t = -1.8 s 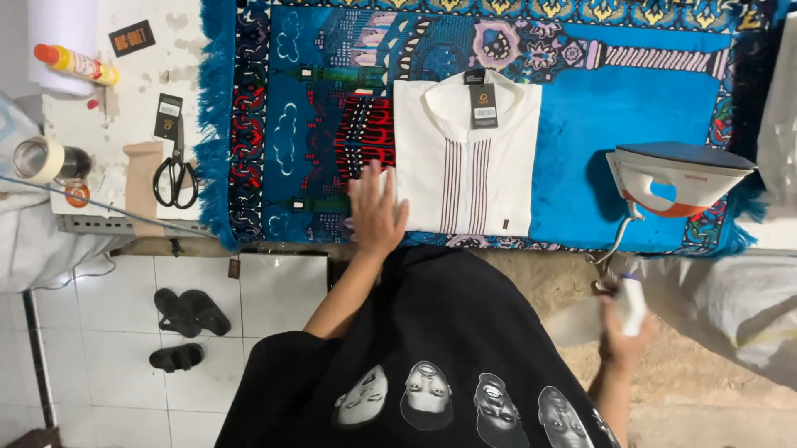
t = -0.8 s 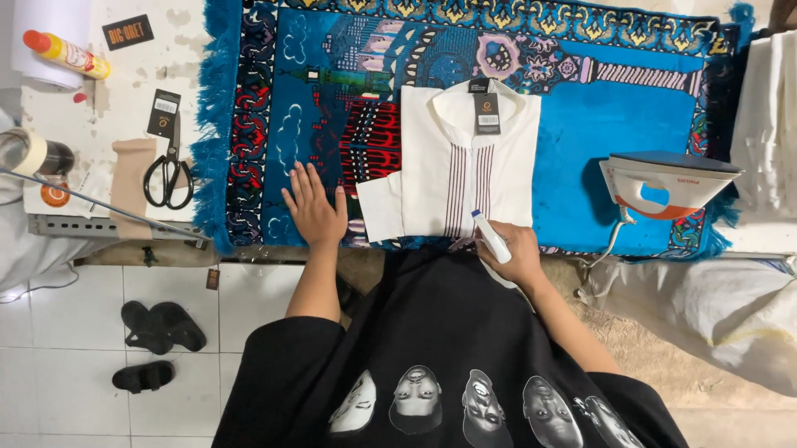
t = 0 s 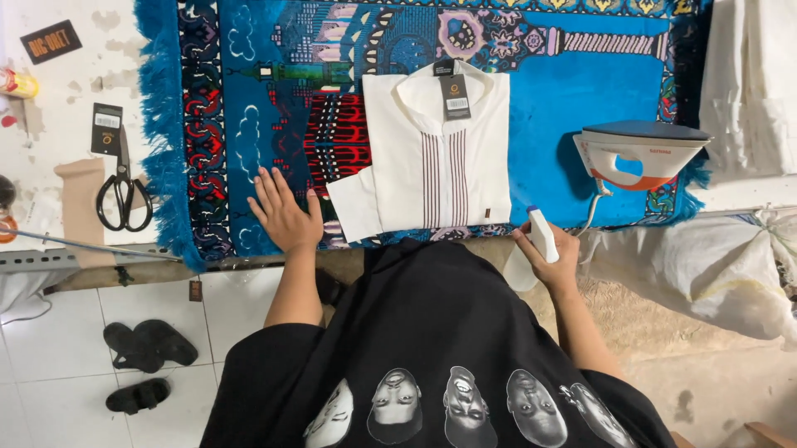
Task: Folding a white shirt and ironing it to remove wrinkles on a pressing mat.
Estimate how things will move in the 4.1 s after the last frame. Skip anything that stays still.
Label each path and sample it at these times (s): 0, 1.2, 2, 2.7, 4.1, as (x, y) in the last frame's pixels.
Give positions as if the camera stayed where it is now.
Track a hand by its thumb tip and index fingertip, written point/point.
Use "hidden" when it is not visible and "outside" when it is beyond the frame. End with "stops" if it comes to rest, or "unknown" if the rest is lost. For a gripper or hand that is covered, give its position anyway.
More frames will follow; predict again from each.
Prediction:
white spray bottle: (532, 251) (505, 235) (700, 183) (707, 172) (707, 172)
left hand: (309, 190)/(274, 168) (310, 190)/(274, 169) (311, 187)/(273, 165) (360, 191)/(344, 192) (392, 184)/(379, 161)
right hand: (514, 234)/(521, 233) (479, 235)/(484, 224) (719, 169)/(773, 191) (549, 304)/(579, 304) (519, 246)/(517, 240)

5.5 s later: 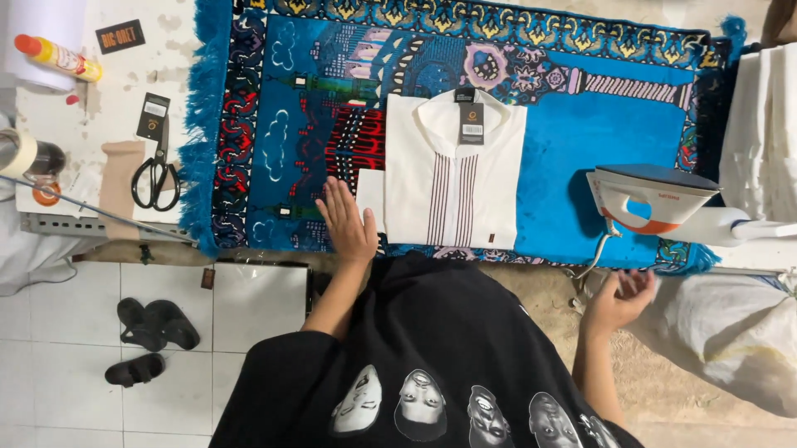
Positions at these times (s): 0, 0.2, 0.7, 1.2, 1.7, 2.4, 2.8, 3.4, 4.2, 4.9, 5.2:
white and orange iron: (649, 199) (649, 199) (643, 193) (443, 236) (415, 235) (388, 227) (389, 144) (383, 143) (405, 189) (414, 188) (403, 188)
left hand: (367, 208)/(340, 183) (373, 223)/(358, 193) (375, 238)/(376, 229) (392, 253)/(397, 232) (396, 246)/(393, 241) (336, 226)/(338, 216) (311, 187)/(308, 158) stops
right hand: (620, 274)/(647, 268) (622, 236)/(671, 239) (637, 211)/(673, 207) (463, 249)/(476, 227) (426, 256)/(446, 233) (391, 248)/(415, 232) (388, 149)/(412, 142) (385, 142)/(410, 140) (407, 193)/(428, 195) (411, 193)/(427, 204) (406, 190)/(419, 198)

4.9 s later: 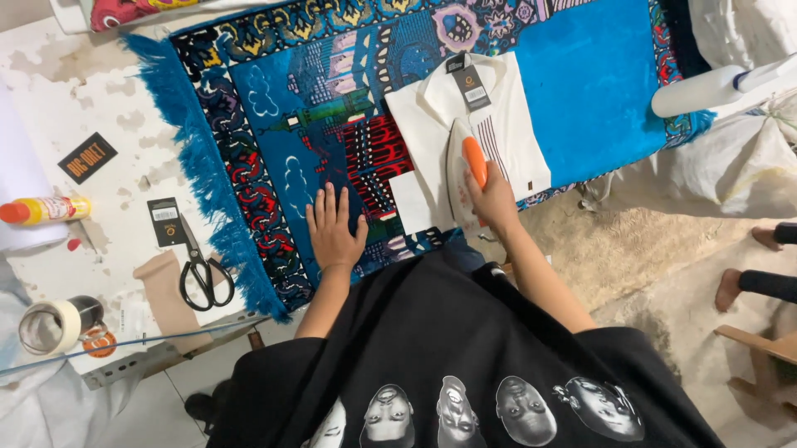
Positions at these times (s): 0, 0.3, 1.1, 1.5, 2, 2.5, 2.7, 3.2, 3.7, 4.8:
white and orange iron: (468, 172) (454, 177) (461, 225) (444, 189) (454, 165) (481, 233) (530, 228) (529, 135) (518, 108) (572, 137)
right hand: (462, 178)/(476, 180) (453, 177)/(463, 178) (468, 245)/(477, 234) (448, 208)/(458, 198) (456, 183)/(457, 173) (489, 257)/(495, 236) (534, 250)/(540, 236) (534, 138)/(540, 126) (525, 112)/(528, 99) (584, 146)/(587, 137)

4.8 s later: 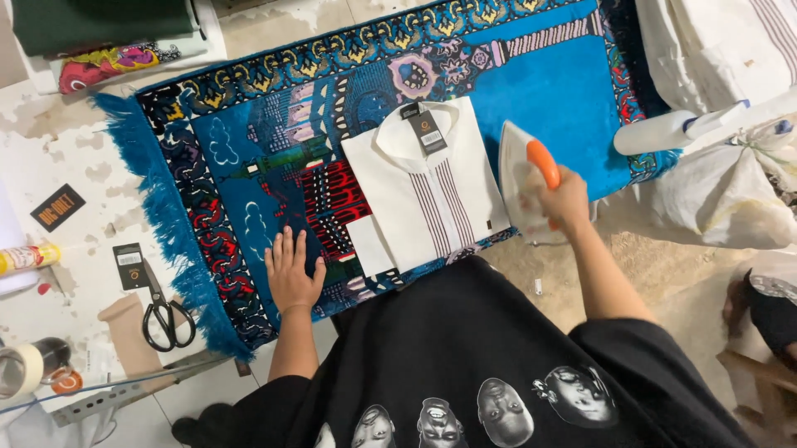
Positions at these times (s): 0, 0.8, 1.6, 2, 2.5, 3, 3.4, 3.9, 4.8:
white and orange iron: (528, 178) (495, 230) (481, 160) (481, 122) (550, 164) (481, 213) (540, 186) (545, 185) (548, 188)
left hand: (320, 257)/(303, 231) (318, 256)/(301, 229) (319, 256)/(302, 229) (320, 256)/(303, 230) (326, 251)/(308, 235) (385, 255)/(354, 254) (387, 250)/(370, 251) (413, 259)/(402, 236) (372, 247)/(358, 243)
right hand: (538, 188)/(543, 177) (502, 240)/(505, 227) (484, 161)/(489, 153) (495, 126)/(494, 114) (557, 165)/(562, 158) (486, 235)/(500, 211) (547, 197)/(559, 184) (550, 192)/(560, 185) (552, 193)/(562, 189)

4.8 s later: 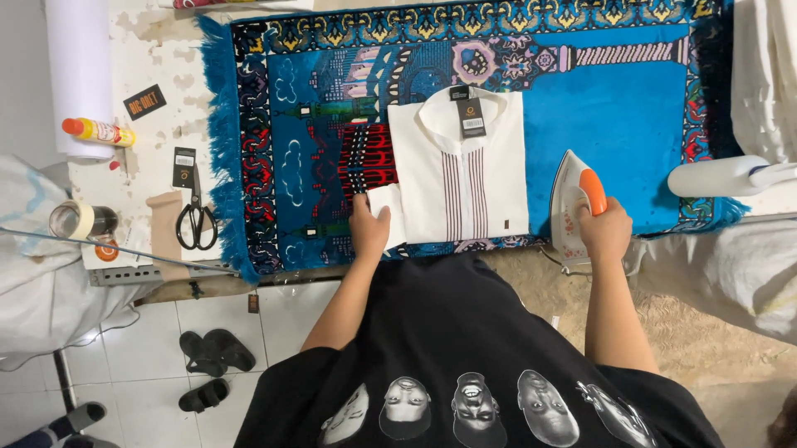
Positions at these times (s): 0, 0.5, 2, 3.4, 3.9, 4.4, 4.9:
white and orange iron: (578, 204) (578, 203) (439, 250) (445, 271) (433, 235) (462, 264) (639, 145)
left hand: (385, 208)/(373, 201) (423, 215)/(430, 204) (410, 215)/(410, 187) (407, 215)/(414, 190) (406, 218)/(407, 191) (407, 219)/(409, 193) (407, 205)/(395, 195)
right hand: (581, 210)/(593, 210) (581, 210)/(594, 210) (433, 258)/(451, 262) (431, 275)/(450, 289) (429, 228)/(447, 244) (461, 257)/(476, 274) (625, 168)/(644, 151)

